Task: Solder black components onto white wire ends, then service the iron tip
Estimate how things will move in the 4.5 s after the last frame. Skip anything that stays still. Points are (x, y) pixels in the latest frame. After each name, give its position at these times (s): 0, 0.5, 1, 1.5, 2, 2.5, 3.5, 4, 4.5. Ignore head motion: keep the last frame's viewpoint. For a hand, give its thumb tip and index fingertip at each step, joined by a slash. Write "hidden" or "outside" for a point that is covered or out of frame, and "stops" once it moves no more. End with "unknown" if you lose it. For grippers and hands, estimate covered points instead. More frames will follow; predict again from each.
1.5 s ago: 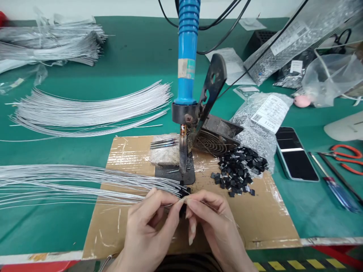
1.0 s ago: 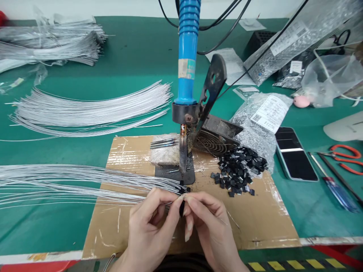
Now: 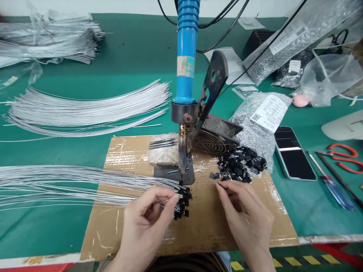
first pair of white wires: (113, 201) (116, 201) (117, 201) (117, 199) (116, 195) stops
thin silver solder wire: (247, 221) (220, 205) (214, 208) (220, 222) (219, 216) (214, 213) stops
small black component: (217, 182) (191, 194) (185, 199) (185, 194) (184, 186) (181, 181) stops
left hand: (174, 196)/(175, 202) (177, 197)/(177, 203) (182, 198)/(180, 208) (181, 194)/(181, 203) (180, 185)/(179, 193) (177, 180)/(176, 188) stops
right hand: (220, 188)/(218, 186) (196, 192)/(192, 191) (188, 194)/(183, 192) (201, 192)/(188, 183) (209, 192)/(209, 208) (198, 192)/(202, 207) stops

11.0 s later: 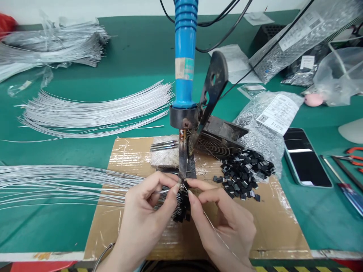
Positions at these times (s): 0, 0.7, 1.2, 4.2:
thin silver solder wire: (208, 220) (208, 219) (209, 219) (231, 240)
right hand: (194, 197)/(195, 207) (193, 197)/(194, 207) (194, 197)/(195, 209) (199, 228)/(200, 241)

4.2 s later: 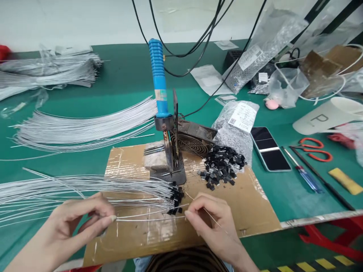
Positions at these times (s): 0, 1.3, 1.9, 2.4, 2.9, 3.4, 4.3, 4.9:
second pair of white wires: (116, 218) (115, 202) (114, 201) (114, 201) (113, 202) stops
thin silver solder wire: (212, 218) (205, 207) (200, 205) (199, 205) (202, 204) stops
right hand: (187, 212)/(189, 223) (187, 196)/(185, 209) (181, 197)/(174, 200) (178, 198)/(173, 201) (179, 201)/(176, 208) (180, 197)/(175, 203) (178, 196)/(173, 197) (178, 197)/(177, 208)

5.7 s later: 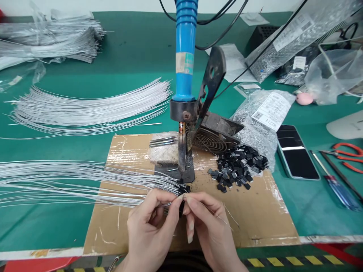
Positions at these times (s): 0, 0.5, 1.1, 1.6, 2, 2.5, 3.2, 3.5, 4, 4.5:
second pair of white wires: (113, 201) (114, 202) (115, 201) (115, 201) (115, 201) (116, 200) (118, 199) (117, 198) (115, 193) (115, 190)
thin silver solder wire: (226, 209) (261, 223) (263, 224) (242, 213) (226, 213) (220, 213) (219, 212) (215, 206) (218, 214) (217, 210)
small black component: hidden (223, 188) (223, 189) (211, 193) (190, 194) (185, 198) (184, 199) (183, 194) (181, 185) (180, 179)
left hand: (176, 200)/(175, 206) (174, 195)/(173, 198) (174, 198)/(177, 203) (173, 196)/(175, 200) (175, 197)/(176, 204) (181, 200)/(181, 210) (183, 200)/(182, 209) (182, 194)/(180, 204) (178, 185)/(177, 193) (178, 177)/(178, 183)
right hand: (190, 198)/(183, 202) (228, 192)/(224, 188) (226, 192)/(228, 192) (214, 193)/(213, 191) (195, 194)/(192, 195) (189, 194)/(186, 197) (189, 195)/(185, 196) (214, 193)/(197, 179) (204, 192)/(206, 208) (196, 187)/(203, 204)

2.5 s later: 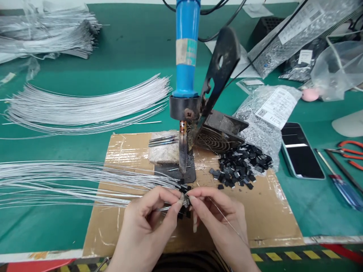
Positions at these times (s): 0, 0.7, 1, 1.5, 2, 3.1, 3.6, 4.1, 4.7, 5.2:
second pair of white wires: (113, 203) (115, 202) (115, 201) (113, 196) stops
thin silver solder wire: (223, 216) (222, 215) (217, 208) (221, 217) (220, 213) (221, 214) (221, 213) (221, 213) (219, 214) (217, 215)
small black component: (186, 199) (185, 201) (184, 195) (182, 186) (180, 180) stops
left hand: (182, 202)/(182, 212) (185, 202)/(183, 212) (183, 196)/(181, 206) (179, 186)/(178, 194) (179, 178)/(179, 184) stops
right hand: (190, 196)/(187, 199) (191, 197)/(186, 198) (216, 194)/(199, 180) (206, 193)/(209, 211) (197, 188)/(205, 206) (199, 187)/(206, 206) (197, 189)/(205, 204) (197, 187)/(204, 204) stops

